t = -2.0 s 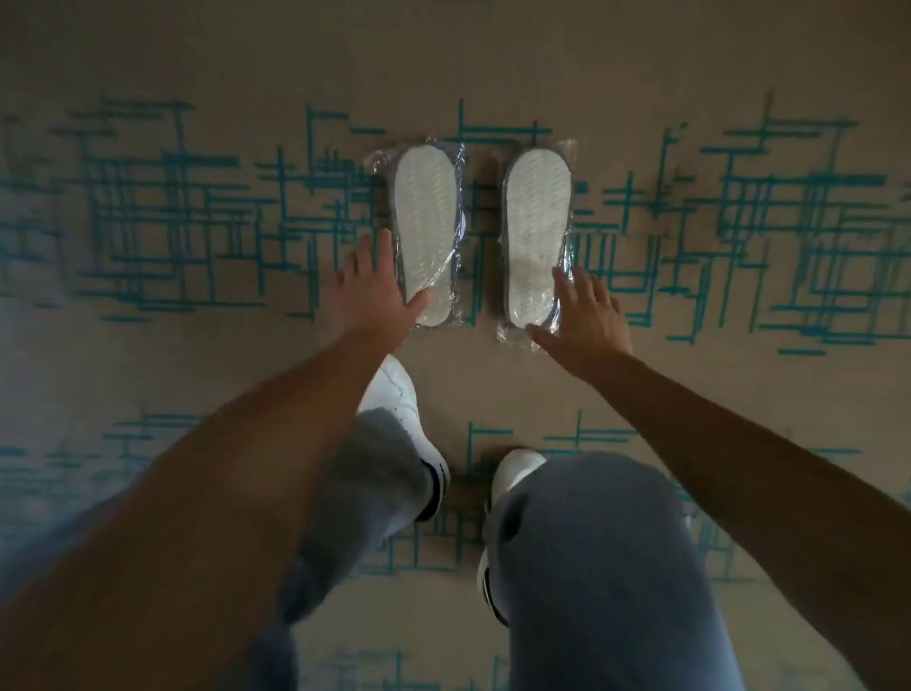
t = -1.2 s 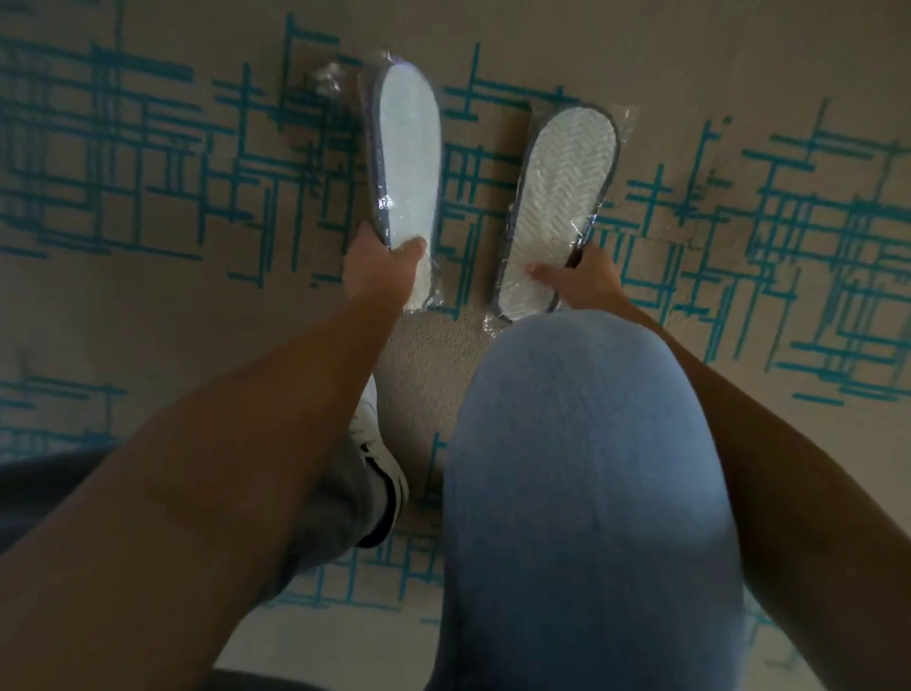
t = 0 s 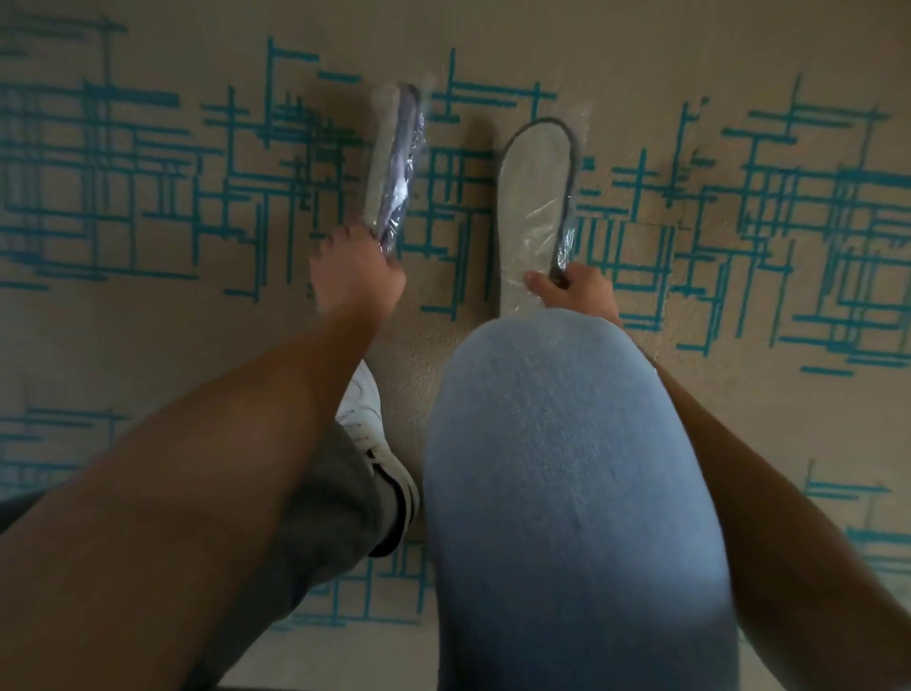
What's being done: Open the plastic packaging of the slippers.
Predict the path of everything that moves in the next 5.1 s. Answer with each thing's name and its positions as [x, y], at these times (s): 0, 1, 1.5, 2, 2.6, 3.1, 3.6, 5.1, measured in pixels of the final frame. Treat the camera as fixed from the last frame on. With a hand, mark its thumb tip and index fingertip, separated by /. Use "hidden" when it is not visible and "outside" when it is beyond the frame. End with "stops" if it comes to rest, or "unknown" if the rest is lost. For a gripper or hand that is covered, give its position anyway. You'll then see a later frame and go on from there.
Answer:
white-soled slippers with grey trim: [394, 178] [409, 190] [507, 203] [529, 20] [468, 245] [430, 270] [449, 279] outside
white-soled slippers with grey trim: [535, 221] [543, 220] [611, 251] stops
clear plastic slipper bag: [396, 174] [409, 186] [511, 195] outside [470, 227] [420, 270] [374, 292] [364, 300]
clear plastic slipper bag: [538, 217] [540, 217] [608, 256] stops
left hand: [382, 260]/[353, 232] [413, 255]/[404, 253] [467, 274]/[467, 280] outside [458, 81]/[467, 107] [458, 148]/[472, 133] [526, 247]/[522, 161] [478, 155]/[474, 110]
right hand: [530, 275]/[549, 298] [541, 282]/[555, 263] [529, 180]/[548, 169] [592, 7]/outside [572, 27]/[596, 40] [467, 164]/[478, 106] [527, 79]/[554, 109] outside

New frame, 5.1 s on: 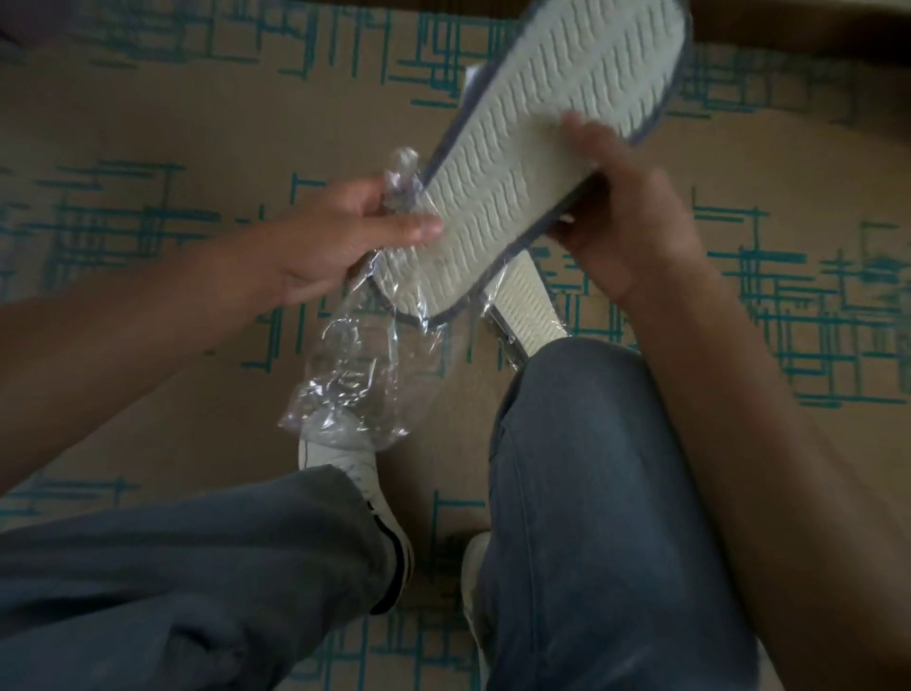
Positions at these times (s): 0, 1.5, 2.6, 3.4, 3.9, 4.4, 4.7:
white-soled slippers with grey trim: [530, 150] [477, 86] [417, 192] [426, 220] [448, 265] [400, 299] [386, 307]
white-soled slippers with grey trim: [524, 306] [524, 306] [524, 306] [524, 269] [538, 270] [520, 272] [526, 234]
clear plastic slipper bag: [373, 335] [468, 253] [638, 295] [654, 275] stops
clear plastic slipper bag: [524, 309] [524, 309] [524, 309] [522, 267] [538, 269] [518, 271] [526, 232]
left hand: [447, 238]/[445, 214] [430, 157]/[432, 160] [343, 230]/[345, 213] [358, 276]/[355, 252] [402, 300]/[395, 288] [369, 344]/[350, 321] [386, 287]/[356, 262]
right hand: [556, 137]/[543, 137] [503, 183]/[494, 183] [663, 308]/[673, 290] [514, 328]/[551, 297] [516, 324]/[553, 303] [513, 323]/[549, 301] [517, 287]/[542, 268]

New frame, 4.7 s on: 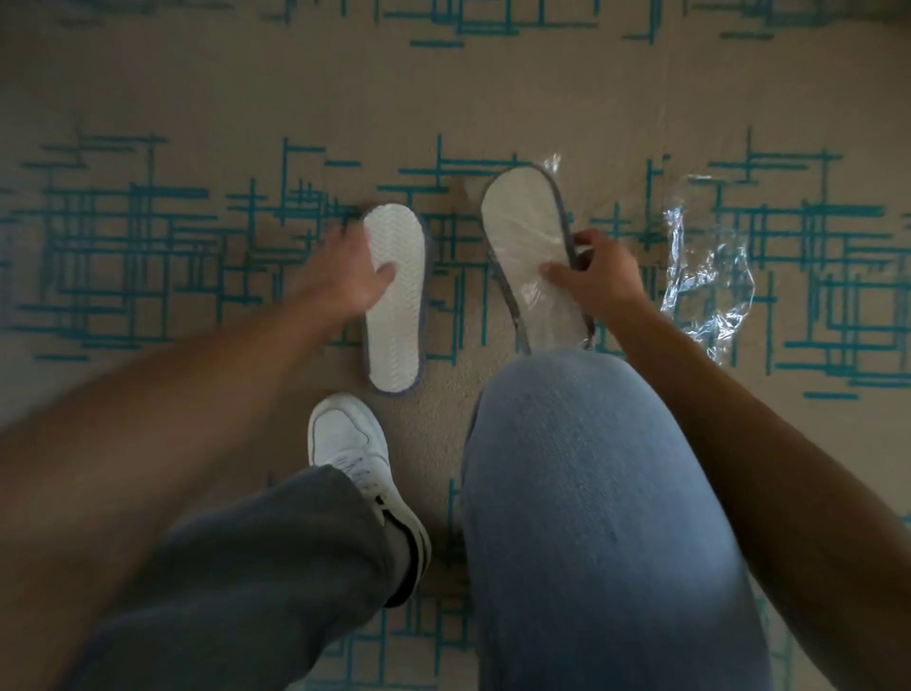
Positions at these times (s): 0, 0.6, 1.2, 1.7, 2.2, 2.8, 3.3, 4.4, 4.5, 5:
white-soled slippers with grey trim: [532, 259] [401, 41] [223, 19] [267, 73] [238, 269] hidden [252, 243] [167, 276] [214, 263] [321, 245]
clear plastic slipper bag: [531, 259] [405, 87] [250, 52] [273, 75] [270, 254] hidden [259, 236] [225, 311] [240, 318] [302, 316]
left hand: [395, 270]/[363, 242] [433, 86]/[458, 99] [295, 17]/[314, 42] [265, 9]/[335, 73] [437, 148]/[474, 97] [471, 243]/[475, 193] [415, 161]/[420, 131] [420, 210]/[414, 216] [409, 185]/[413, 216] [400, 183]/[396, 133]
right hand: [542, 266]/[571, 243] [469, 165]/[483, 135] [459, 258]/[463, 218] [454, 187]/[440, 93] [448, 199]/[444, 166] [554, 112]/[525, 152] [523, 156]/[511, 83] [512, 109]/[504, 133] [528, 95]/[527, 113] [482, 158]/[496, 175]

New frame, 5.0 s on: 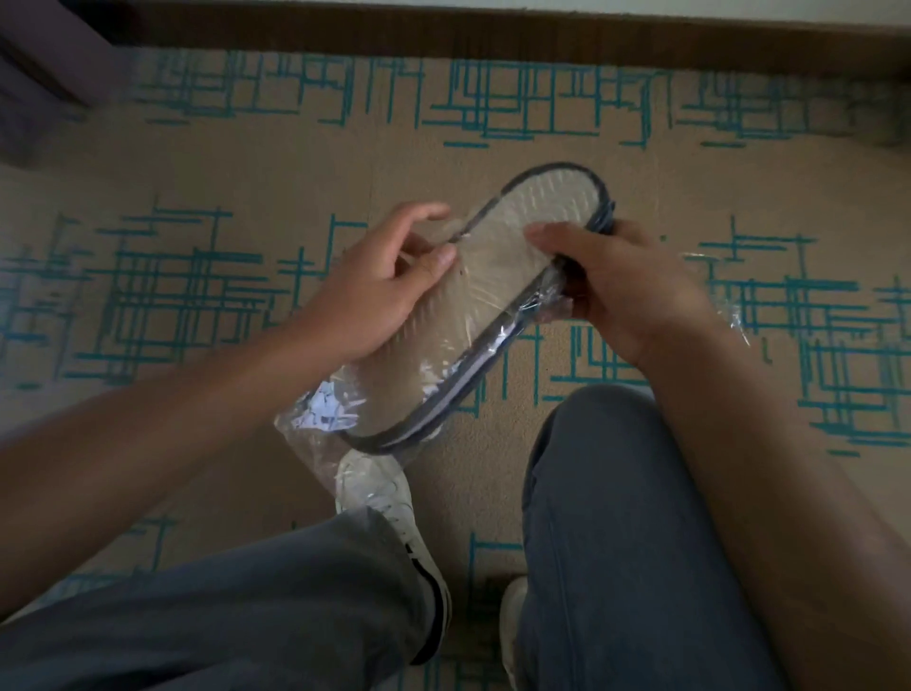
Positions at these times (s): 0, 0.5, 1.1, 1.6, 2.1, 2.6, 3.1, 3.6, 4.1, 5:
white-soled slippers with grey trim: [442, 383] [442, 383] [442, 383] [442, 383] [442, 383] [442, 383] [442, 383] [442, 383] [442, 383] [389, 331]
white-soled slippers with grey trim: [477, 306] [498, 262] [519, 232] [569, 208] [511, 225] [518, 270] [492, 202] [430, 221] [375, 255] [300, 320]
clear plastic slipper bag: [424, 356] [447, 322] [446, 286] [425, 266] [413, 180] [382, 372] [571, 278] [685, 255] [695, 318] [688, 295]
left hand: [456, 254]/[450, 214] [507, 332]/[479, 197] [484, 346]/[472, 199] [419, 309]/[430, 207] [410, 224]/[419, 231] [471, 199]/[518, 238] [463, 200]/[473, 201] [408, 219]/[416, 211] [361, 245]/[367, 243] [286, 303]/[285, 315]
right hand: [524, 235]/[534, 249] [539, 224]/[541, 225] [534, 210]/[541, 213] [623, 177]/[620, 184] [567, 182]/[559, 189] [546, 198]/[537, 195] [592, 179]/[537, 223] [672, 282]/[670, 289] [689, 347]/[733, 344] [416, 323]/[454, 280]

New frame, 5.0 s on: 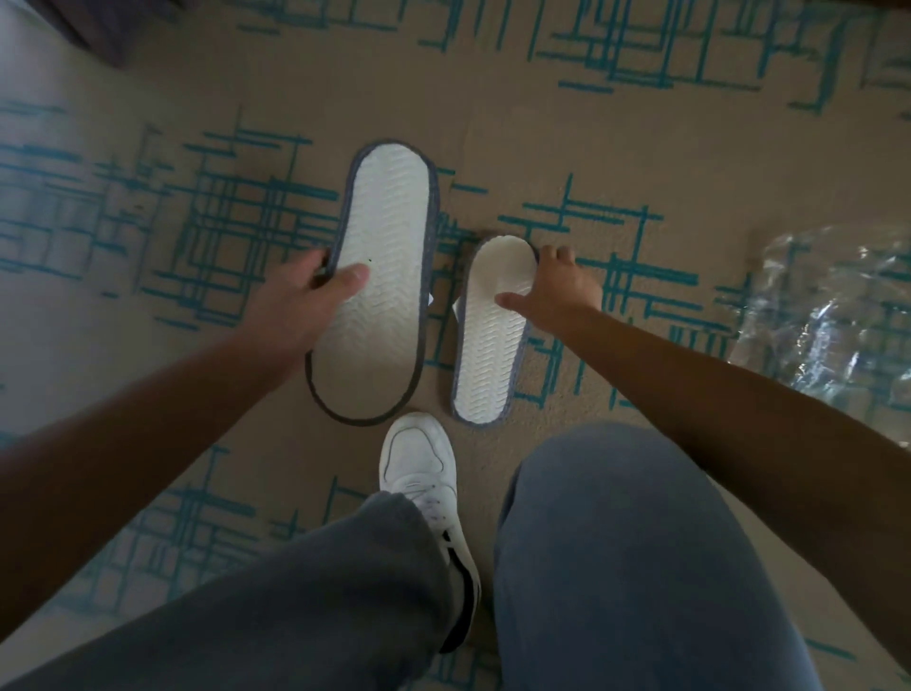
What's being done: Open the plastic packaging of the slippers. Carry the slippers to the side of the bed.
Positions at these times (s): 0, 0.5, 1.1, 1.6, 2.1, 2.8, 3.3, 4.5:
white-soled slippers with grey trim: [494, 328] [489, 324] [600, 326] [726, 250] hidden hidden hidden hidden
white-soled slippers with grey trim: [376, 282] [379, 283] [396, 283] [411, 259] hidden hidden hidden hidden
left hand: [365, 261]/[361, 272] [375, 262]/[373, 264] [393, 261]/[390, 253] [396, 246]/[408, 226] unknown
right hand: [496, 300]/[546, 256] [501, 301]/[527, 285] [588, 339]/[608, 325] [632, 312]/[642, 311] unknown

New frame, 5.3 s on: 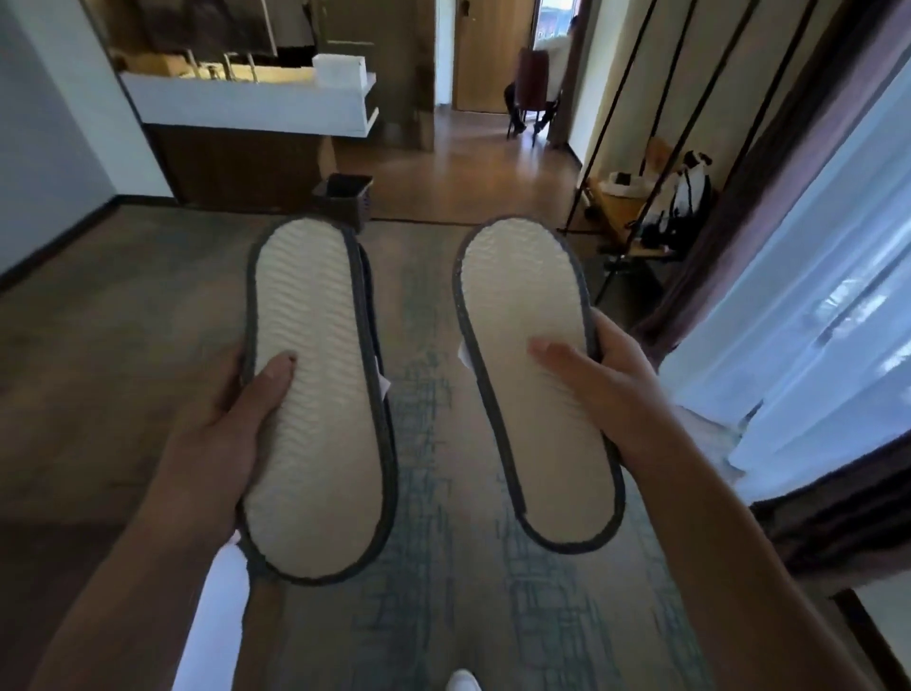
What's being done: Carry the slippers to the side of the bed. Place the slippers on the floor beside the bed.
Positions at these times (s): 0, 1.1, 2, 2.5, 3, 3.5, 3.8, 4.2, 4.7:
white-soled slippers with grey trim: [539, 382] [274, 232] [117, 221] outside outside outside [33, 369] [49, 397] [88, 412]
white-soled slippers with grey trim: [316, 399] [132, 268] [12, 283] outside outside outside outside outside [43, 423]
left hand: [287, 351]/[294, 333] [106, 250]/[92, 238] outside outside outside outside outside outside [19, 413]/[33, 417]
right hand: [539, 345]/[544, 322] [262, 212]/[262, 207] [103, 211]/[102, 216] outside outside outside [26, 367]/[26, 364] [42, 398]/[37, 393] [71, 410]/[67, 402]

